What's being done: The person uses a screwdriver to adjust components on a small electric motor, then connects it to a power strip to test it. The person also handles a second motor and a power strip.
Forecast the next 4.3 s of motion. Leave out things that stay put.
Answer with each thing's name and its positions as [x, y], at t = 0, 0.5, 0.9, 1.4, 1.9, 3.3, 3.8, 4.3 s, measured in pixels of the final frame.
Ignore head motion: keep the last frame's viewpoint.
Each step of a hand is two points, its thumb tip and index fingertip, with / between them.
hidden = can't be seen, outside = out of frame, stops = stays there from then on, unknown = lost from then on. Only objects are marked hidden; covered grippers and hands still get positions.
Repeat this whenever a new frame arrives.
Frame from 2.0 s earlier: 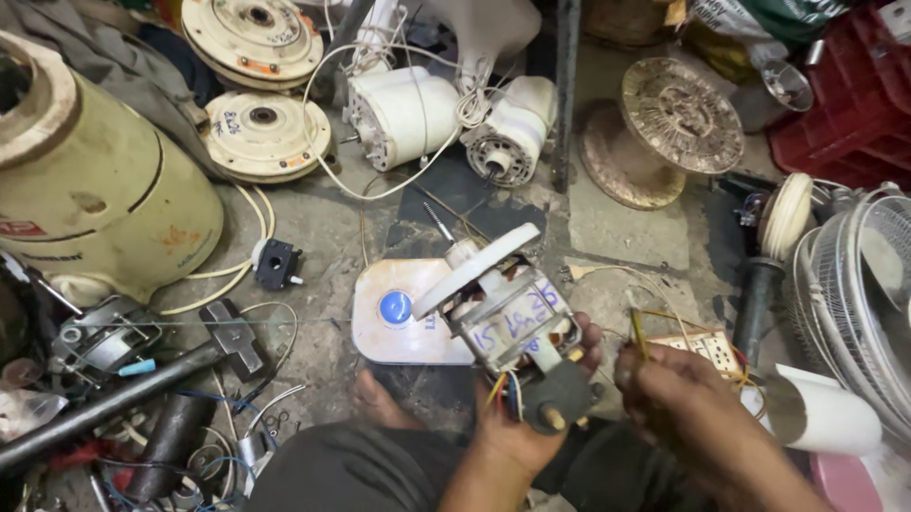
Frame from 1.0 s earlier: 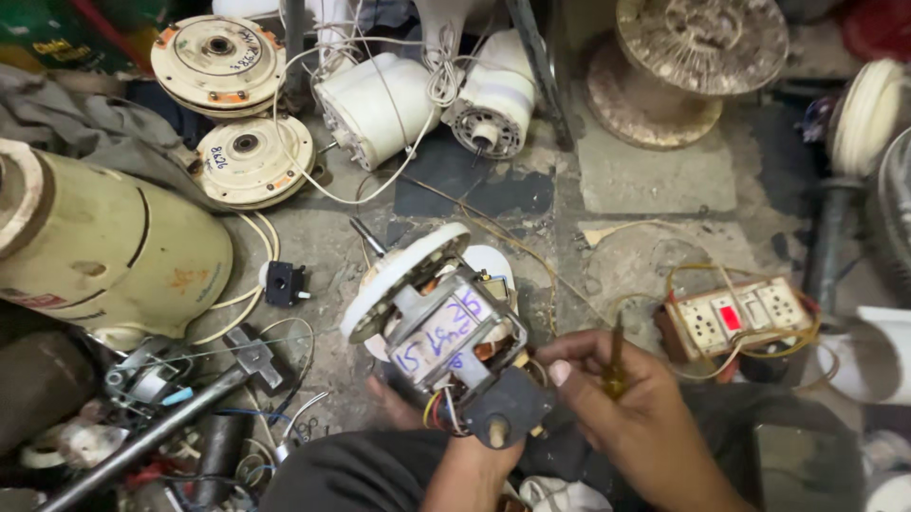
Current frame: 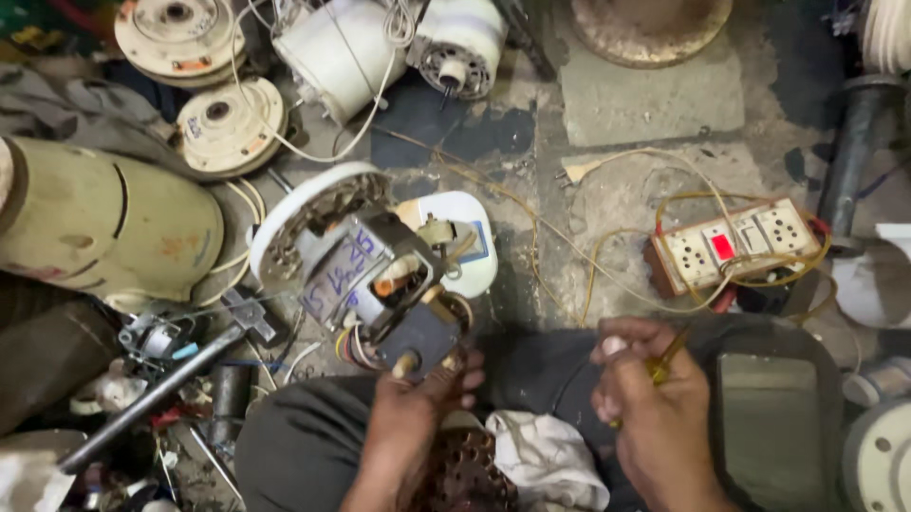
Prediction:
small electric fan motor with white disc: [359, 267] [337, 267] stops
yellow screwdriver: [658, 370] [550, 425] hidden hidden hidden hidden hidden [578, 337]
left hand: [449, 362]/[458, 352] [482, 409]/[477, 408] [397, 439]/[413, 431] [150, 443]/[145, 435] [159, 493]/[151, 481] [385, 400]/[405, 402] [467, 411]/[494, 416] [305, 397]/[327, 367]
right hand: [616, 352]/[611, 332] [521, 435]/[503, 393] [452, 401]/[435, 372] [394, 407]/[379, 387] [371, 412]/[358, 399] [418, 444]/[417, 434] [474, 430]/[474, 415] [520, 341]/[521, 318]

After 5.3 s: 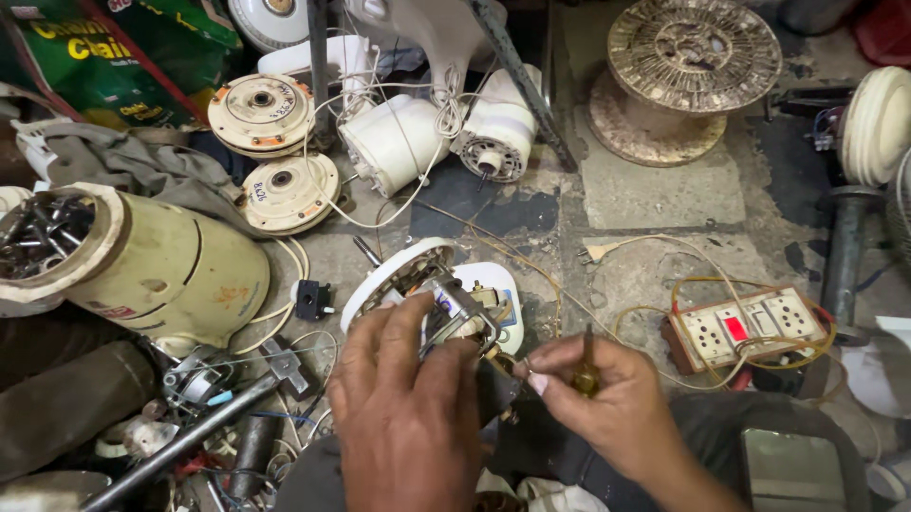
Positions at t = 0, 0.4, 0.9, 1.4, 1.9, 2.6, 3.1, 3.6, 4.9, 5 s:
small electric fan motor with white disc: [444, 316] [440, 313] [436, 314] [421, 317] [422, 322] [434, 325] [424, 318] [431, 326] [439, 322] [439, 321]
yellow screwdriver: [587, 370] [546, 351] [544, 351] [546, 355] [545, 368] [560, 357] [552, 364] [545, 358] [545, 427] [545, 427]
left hand: [468, 366]/[462, 351] [484, 358]/[472, 344] [491, 383]/[479, 354] [492, 396]/[475, 354] [512, 408]/[478, 355] [501, 391]/[451, 394] [496, 398]/[428, 358] [505, 429]/[394, 371] [476, 411]/[409, 339] [477, 413]/[408, 337]
right hand: [545, 385]/[543, 369] [513, 374]/[513, 365] [504, 369]/[507, 364] [500, 372]/[506, 363] [506, 373]/[506, 371] [523, 381]/[528, 379] [520, 379]/[523, 377] [504, 370]/[511, 377] [542, 452]/[541, 403] [542, 453]/[537, 403]

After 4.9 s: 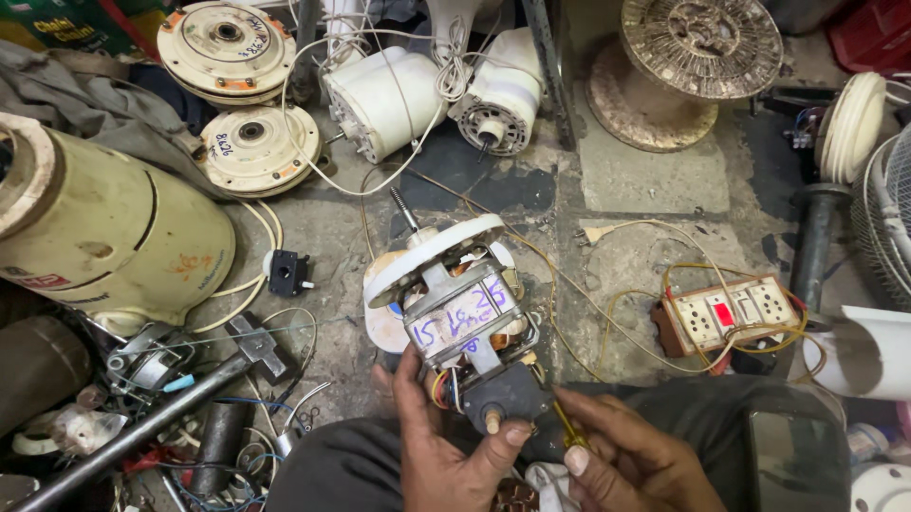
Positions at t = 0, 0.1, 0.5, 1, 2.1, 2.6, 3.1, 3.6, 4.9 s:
small electric fan motor with white disc: [460, 314] [460, 314] [457, 310] [453, 310] [460, 302] [465, 310] [475, 303] stops
yellow screwdriver: [572, 430] [572, 430] [576, 443] [560, 418] [582, 440] [581, 432] [602, 391] [607, 392] [592, 419]
left hand: [523, 423]/[427, 334] [525, 425]/[428, 332] [515, 420]/[422, 335] [510, 417]/[423, 338] [381, 200]/[409, 191] [387, 189]/[400, 209] [377, 210]/[398, 191] [368, 199]/[393, 212] [391, 203]/[395, 205]
right hand: [572, 458]/[564, 403] [572, 458]/[560, 403] [583, 433]/[557, 420] [579, 420]/[552, 404] [586, 407]/[559, 407] [584, 423]/[567, 410] [606, 408]/[611, 384] [594, 402]/[595, 370] [553, 436]/[572, 360]

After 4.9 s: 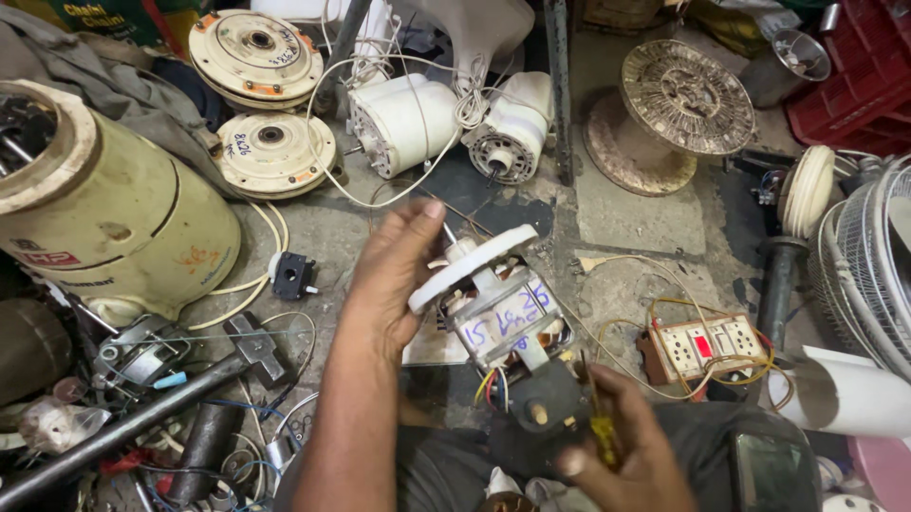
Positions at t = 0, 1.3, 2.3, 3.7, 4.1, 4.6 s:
small electric fan motor with white disc: [504, 316] [497, 292] [496, 301] stops
yellow screwdriver: [602, 427] [637, 298] [623, 295] stops
left hand: [437, 208]/[435, 211] [358, 279]/[370, 284] [372, 285]/[378, 268] [370, 274]/[394, 276] [367, 276]/[377, 279] [367, 273]/[382, 275]
right hand: [566, 442]/[582, 371] [613, 322]/[605, 282] [633, 323]/[614, 276] [648, 304]/[612, 284] [643, 306]/[617, 288] [640, 307]/[615, 287]

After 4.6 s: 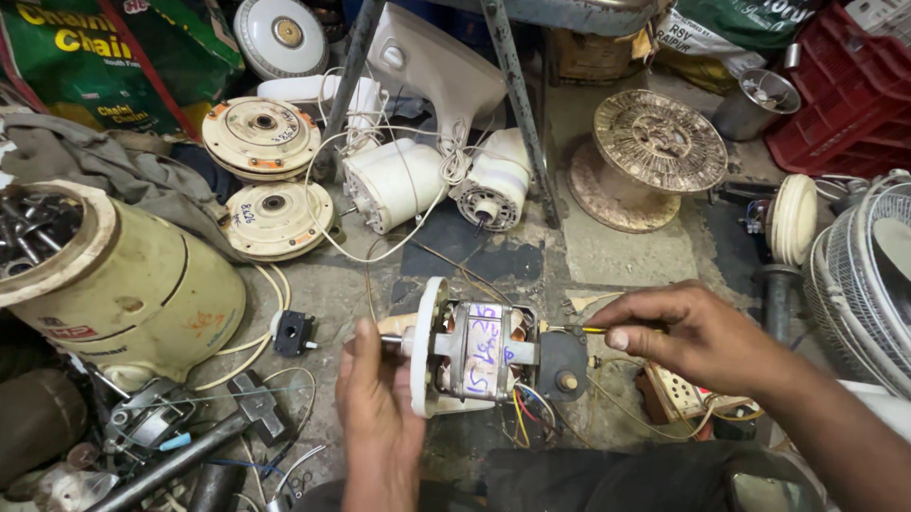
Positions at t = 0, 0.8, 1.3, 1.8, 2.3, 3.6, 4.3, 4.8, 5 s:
yellow screwdriver: [598, 330] [594, 324] [601, 346] [607, 347] [602, 353] [640, 349] [640, 347] [617, 338] [602, 345]
left hand: [361, 325]/[375, 326] [370, 339]/[376, 321] [363, 334]/[394, 322] [373, 330]/[384, 321] [375, 319]/[388, 327] [361, 323]/[393, 318] [360, 330]/[376, 309] stops
right hand: [612, 342]/[590, 324] [612, 334]/[591, 321] [579, 379]/[568, 322] [569, 380]/[567, 305] [552, 411]/[557, 324] [629, 365]/[602, 331] [629, 361]/[602, 330] [625, 358]/[597, 325] [614, 344]/[580, 338]

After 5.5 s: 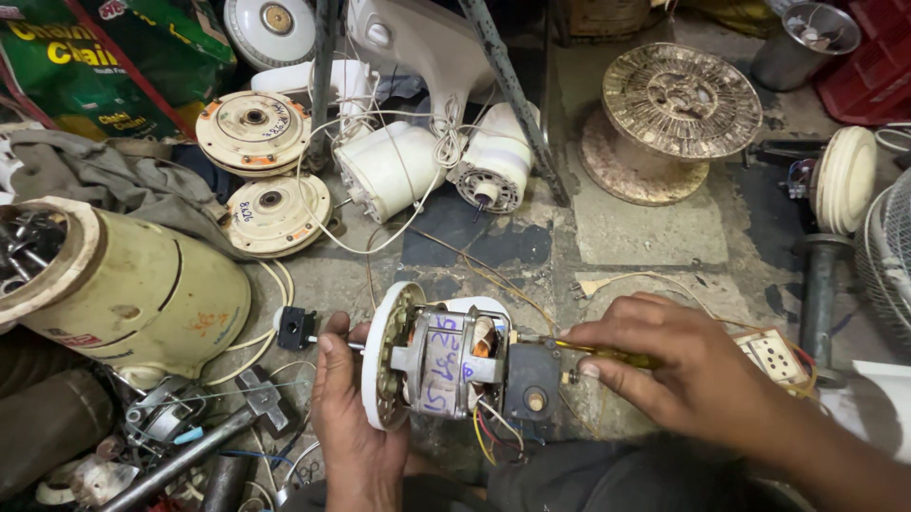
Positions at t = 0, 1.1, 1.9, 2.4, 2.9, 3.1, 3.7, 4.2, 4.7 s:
yellow screwdriver: [606, 353] [638, 372] [581, 502] outside outside outside outside outside hidden
cream power plug with cord: [591, 287] [591, 287] [591, 287] [591, 287] [603, 290] [593, 290] [753, 354] [703, 370] [685, 374]
left hand: [321, 339]/[342, 317] [337, 335]/[340, 312] [316, 318]/[345, 303] [318, 322]/[330, 311] [262, 411]/[249, 404] [297, 404]/[289, 393] [382, 404]/[379, 391] [381, 411]/[378, 393] [323, 360]/[324, 357]
right hand: [595, 370]/[571, 337] [585, 394]/[580, 326] [559, 493]/[567, 468] outside/[575, 504] [610, 299]/[592, 275] [601, 296]/[595, 289] [751, 371]/[749, 355] [733, 423]/[714, 395] [721, 416]/[702, 389]

